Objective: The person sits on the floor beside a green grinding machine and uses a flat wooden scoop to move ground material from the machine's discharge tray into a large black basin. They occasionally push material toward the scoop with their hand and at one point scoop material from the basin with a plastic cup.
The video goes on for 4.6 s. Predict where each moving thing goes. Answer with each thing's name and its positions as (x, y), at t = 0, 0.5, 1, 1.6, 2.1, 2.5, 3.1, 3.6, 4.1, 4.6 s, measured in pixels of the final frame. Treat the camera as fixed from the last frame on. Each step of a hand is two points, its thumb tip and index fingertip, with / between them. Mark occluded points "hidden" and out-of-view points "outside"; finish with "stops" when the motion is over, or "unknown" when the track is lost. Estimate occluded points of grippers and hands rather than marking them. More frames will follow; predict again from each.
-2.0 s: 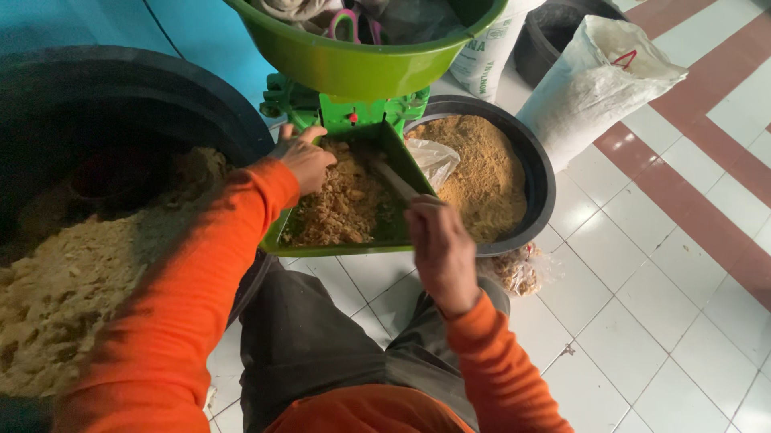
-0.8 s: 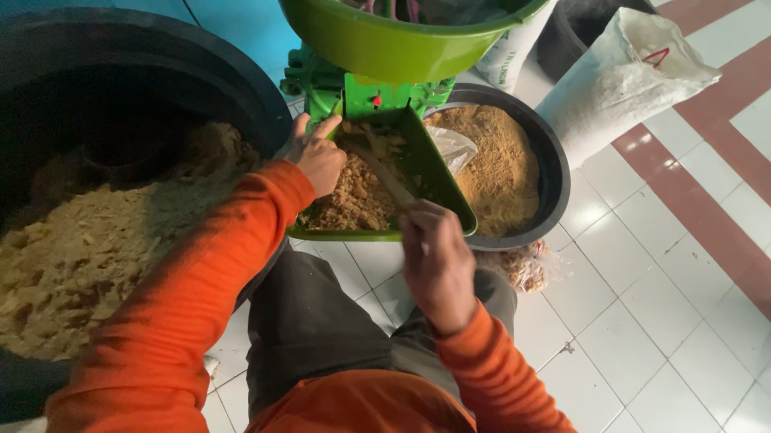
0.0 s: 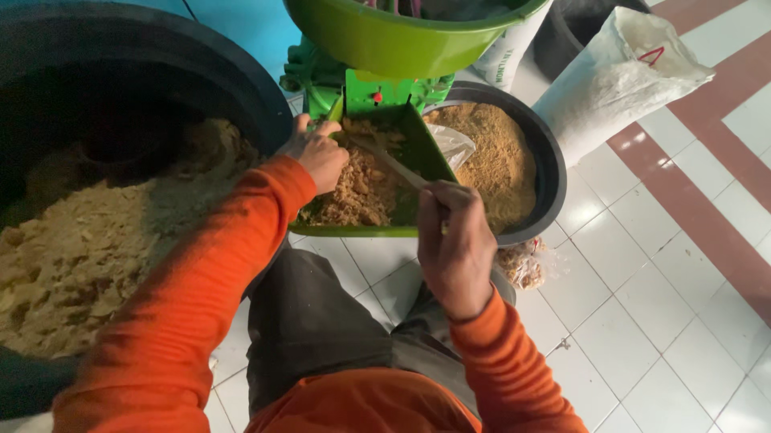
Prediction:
flat wooden spatula: (405, 173) (411, 147) (443, 162) (398, 170) (438, 177) (418, 166) (437, 177) (431, 169) (390, 173) (508, 209)
left hand: (329, 168)/(329, 169) (335, 160)/(330, 159) (323, 156)/(321, 158) (325, 161)/(325, 162) (347, 165)/(352, 164) (318, 170)/(314, 171) (343, 142)/(339, 148) (331, 160)/(334, 159) (331, 155)/(334, 156) (398, 226)/(411, 216)
right hand: (421, 189)/(434, 192) (450, 161)/(465, 158) (478, 176)/(491, 177) (400, 200)/(408, 192) (456, 210)/(468, 206) (427, 199)/(434, 192) (456, 207)/(464, 200) (446, 200)/(455, 195) (392, 205)/(397, 194) (594, 250)/(610, 252)

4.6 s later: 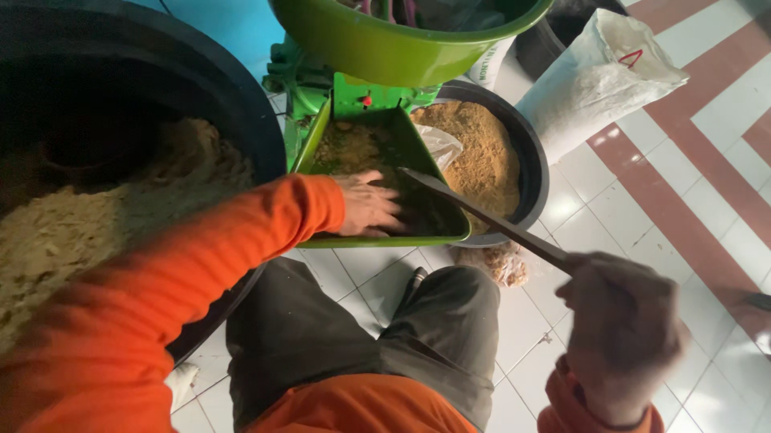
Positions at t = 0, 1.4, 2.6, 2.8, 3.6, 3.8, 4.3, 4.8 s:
flat wooden spatula: (500, 225) (513, 268) (507, 233) (469, 204) (428, 173) (425, 182) (404, 179) (385, 180)
left hand: (385, 233)/(397, 222) (307, 234)/(353, 239) (367, 224)/(376, 219) (337, 224)/(340, 218) (328, 162)/(331, 159) (326, 152)/(326, 153) (323, 181)/(317, 174) (316, 197)/(321, 201)
right hand: (586, 268)/(602, 271) (624, 294)/(634, 293) (613, 267)/(627, 266) (499, 223)/(511, 216) (452, 210)/(460, 205) (434, 203)/(441, 197) (419, 215)/(429, 210) (389, 215)/(396, 206)

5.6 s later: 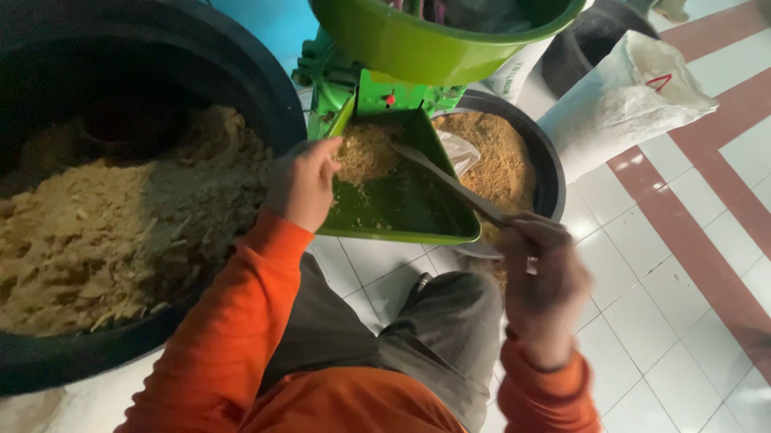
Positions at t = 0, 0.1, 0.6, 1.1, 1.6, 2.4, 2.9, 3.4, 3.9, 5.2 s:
flat wooden spatula: (467, 196) (471, 207) (395, 178) (408, 186) (455, 206) (528, 199) (519, 224) (428, 165) (420, 182) (392, 171)
left hand: (327, 162)/(338, 144) (315, 152)/(326, 137) (324, 155)/(334, 133) (346, 168)/(355, 140) (384, 198)/(360, 209) (375, 144)/(389, 140) (343, 181)/(354, 178) (323, 166)/(326, 147) (310, 134)/(320, 113) (358, 201)/(364, 190)
right hand: (507, 228)/(521, 221) (532, 245)/(549, 241) (405, 207)/(411, 197) (422, 213)/(428, 209) (480, 234)/(491, 236) (619, 250)/(628, 261) (583, 234)/(597, 234) (459, 188)/(473, 182) (446, 202)/(459, 199) (401, 208)/(406, 199)

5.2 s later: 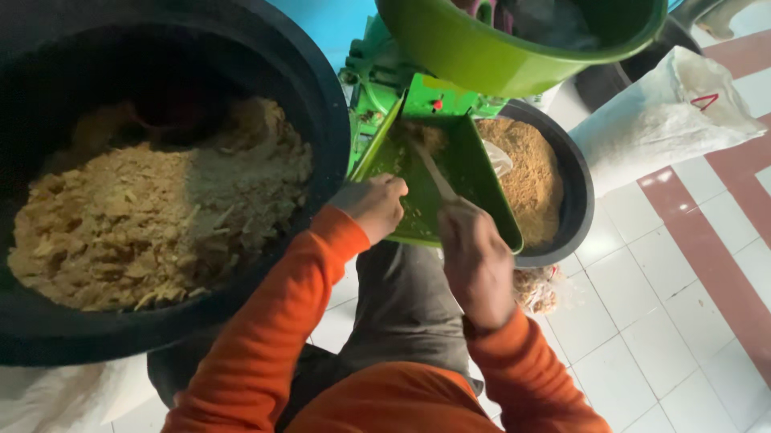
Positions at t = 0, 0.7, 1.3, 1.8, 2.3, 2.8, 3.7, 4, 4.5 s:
flat wooden spatula: (438, 178) (484, 190) (495, 182) (475, 169) (494, 173) (501, 175) (474, 182) (509, 228) (478, 233)
left hand: (395, 202)/(401, 192) (397, 202)/(404, 187) (396, 203)/(399, 195) (392, 196)/(398, 193) (395, 200)/(400, 187) (392, 192)/(402, 176) (382, 175)/(395, 145) (374, 171)/(388, 133) (371, 169)/(386, 131)
right hand: (444, 215)/(451, 207) (494, 218)/(502, 214) (522, 221)/(532, 210) (498, 198)/(508, 192) (523, 203)/(535, 194) (556, 208)/(570, 204) (531, 201)/(544, 201) (585, 242)/(610, 235) (515, 235)/(534, 228)

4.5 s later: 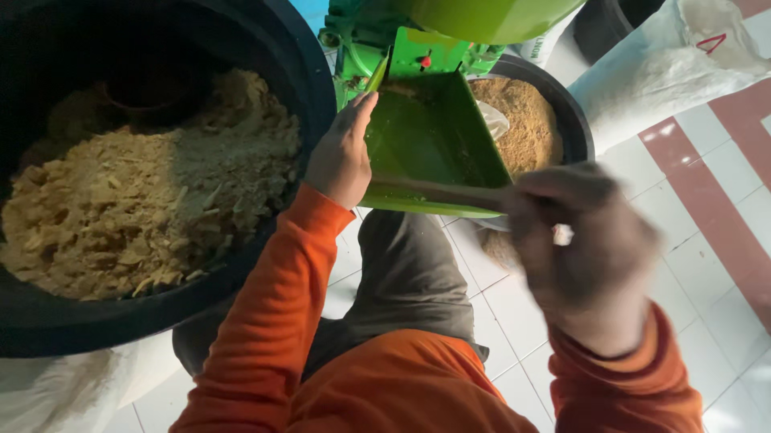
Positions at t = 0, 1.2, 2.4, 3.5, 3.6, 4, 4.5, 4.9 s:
flat wooden spatula: (470, 194) (507, 148) (464, 135) (463, 133) (472, 142) (462, 139) (465, 151) (458, 152)
left hand: (359, 136)/(371, 93) (362, 144)/(373, 103) (367, 146)/(376, 106) (369, 154)/(383, 122) (367, 154)/(383, 122) (368, 154)/(383, 127) (367, 160)/(385, 132) (368, 161)/(384, 134)
right hand: (510, 193)/(529, 185) (552, 163)/(565, 162) (479, 173)/(486, 164) (482, 173)/(488, 162) (494, 181)/(501, 171) (491, 175)/(498, 166) (484, 174)/(491, 164) (484, 185)/(489, 178)

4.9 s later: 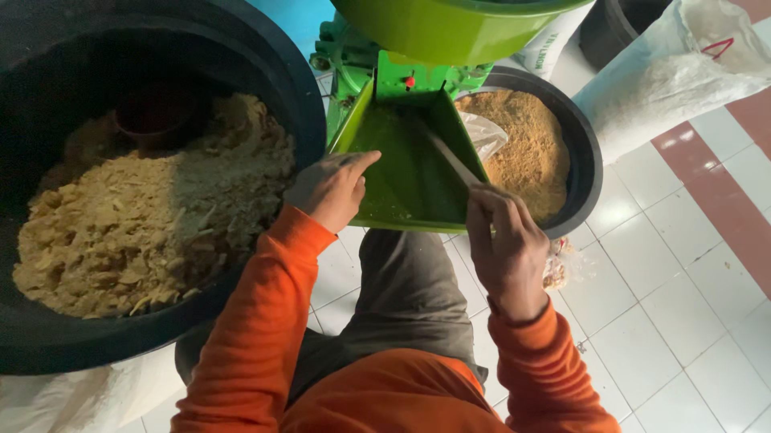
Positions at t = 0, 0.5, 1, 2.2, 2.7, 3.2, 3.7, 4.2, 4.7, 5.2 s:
flat wooden spatula: (458, 166) (473, 176) (471, 168) (451, 113) (467, 95) (467, 95) (467, 95) (467, 95) (467, 95) hidden
dark red plastic cup: (158, 114) (158, 114) (158, 114) (158, 114) (158, 114) (147, 125) (35, 205) (174, 143) (56, 179) (217, 109)
left hand: (359, 179)/(374, 152) (363, 180)/(376, 153) (362, 178)/(375, 152) (229, 229)/(213, 204) (180, 251)/(156, 237) (215, 262)/(192, 250) (216, 265)/(192, 256) (204, 261)/(180, 248) (235, 266)/(213, 255) (187, 258)/(165, 246)
right hand: (471, 201)/(475, 194) (490, 214)/(493, 206) (527, 222)/(532, 213) (457, 167)/(462, 157) (188, 101)/(219, 86) (174, 104)/(164, 74) (102, 174)/(34, 206) (226, 149)/(169, 152) (124, 172)/(107, 210) (253, 125)/(215, 99)

